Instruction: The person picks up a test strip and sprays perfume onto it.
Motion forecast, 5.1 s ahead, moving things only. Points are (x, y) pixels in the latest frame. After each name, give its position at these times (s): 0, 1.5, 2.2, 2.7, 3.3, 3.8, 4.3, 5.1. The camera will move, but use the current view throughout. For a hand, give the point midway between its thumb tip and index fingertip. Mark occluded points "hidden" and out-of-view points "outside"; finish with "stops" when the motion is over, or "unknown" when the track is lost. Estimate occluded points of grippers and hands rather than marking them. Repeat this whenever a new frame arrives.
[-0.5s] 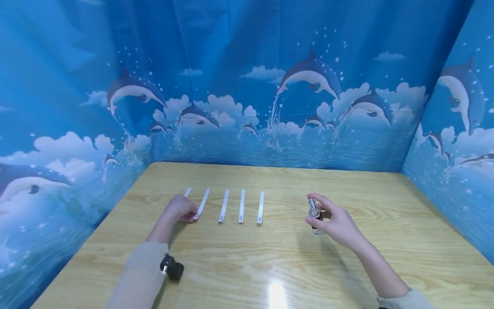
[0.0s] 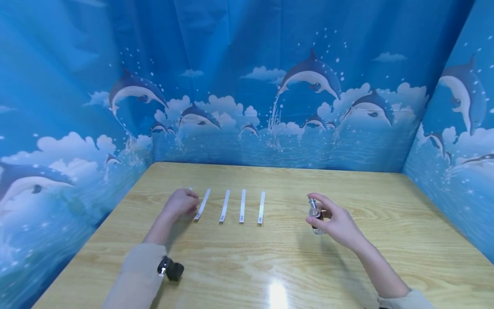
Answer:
white paper test strip: (225, 206) (225, 206) (225, 205) (225, 205) (230, 198) (238, 193) (247, 192) (263, 201)
left hand: (198, 202) (221, 216) (221, 218) (219, 215) (221, 209) (230, 207) (241, 205) (255, 211)

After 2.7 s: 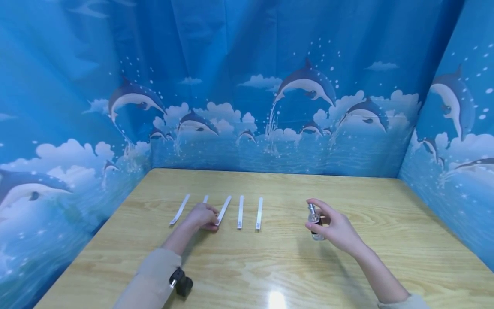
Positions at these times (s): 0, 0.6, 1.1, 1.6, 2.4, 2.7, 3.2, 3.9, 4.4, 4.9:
white paper test strip: (223, 210) (228, 203) (236, 198) (245, 197) (261, 206) (268, 209) (275, 215) (276, 215) (276, 215) (272, 213)
left hand: (217, 220) (219, 215) (228, 212) (239, 210) (253, 215) (259, 219) (265, 224) (267, 224) (265, 224) (263, 222)

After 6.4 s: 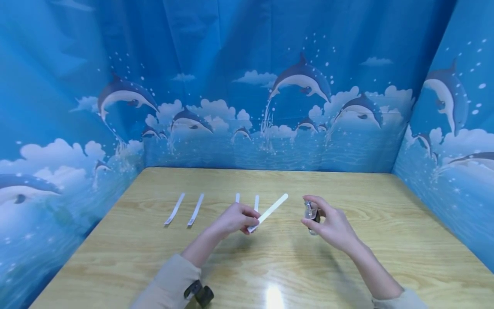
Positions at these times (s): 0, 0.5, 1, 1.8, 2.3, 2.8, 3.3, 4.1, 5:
small glass perfume bottle: (311, 216) (311, 217) (311, 217) (310, 215) (308, 207) (305, 203) (302, 201) (304, 200) (306, 199)
white paper test strip: (269, 212) (267, 212) (266, 211) (259, 208) (249, 199) (238, 193) (227, 194) (216, 201) (214, 205)
left hand: (260, 222) (259, 221) (258, 221) (253, 218) (244, 210) (233, 203) (224, 205) (214, 211) (211, 214)
right hand: (302, 210) (301, 211) (301, 211) (302, 207) (302, 199) (299, 194) (296, 192) (298, 190) (299, 189)

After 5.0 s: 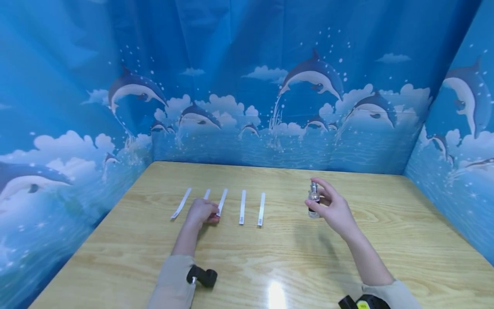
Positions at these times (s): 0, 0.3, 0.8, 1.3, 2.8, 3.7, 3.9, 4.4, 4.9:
white paper test strip: (242, 207) (242, 207) (242, 207) (242, 207) (252, 209) (245, 196) (246, 193) (244, 189) (249, 192)
left hand: (217, 211) (216, 209) (220, 204) (235, 205) (242, 219) (237, 209) (239, 207) (243, 201) (248, 204)

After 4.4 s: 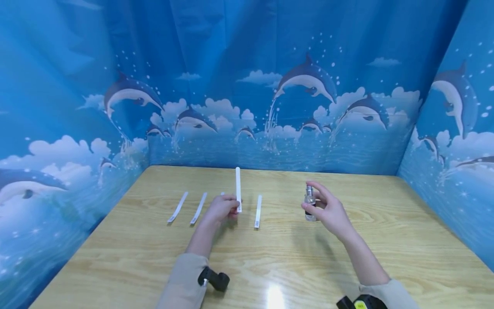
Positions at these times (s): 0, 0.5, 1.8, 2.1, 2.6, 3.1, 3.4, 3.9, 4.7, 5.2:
white paper test strip: (239, 190) (246, 192) (274, 206) (274, 206) (274, 207) (275, 207) (275, 206) stops
left hand: (239, 204) (245, 206) (266, 217) stops

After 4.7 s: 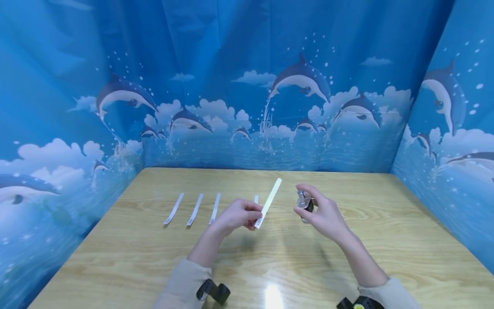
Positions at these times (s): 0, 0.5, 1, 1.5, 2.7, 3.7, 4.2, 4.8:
white paper test strip: (268, 203) (268, 204) (266, 205) (264, 203) (245, 197) (235, 208) stops
left hand: (262, 215) (263, 215) (262, 215) (259, 214) (242, 208) (233, 217) (230, 219) (225, 216)
right hand: (295, 198) (296, 197) (298, 200) (299, 198) (303, 192) stops

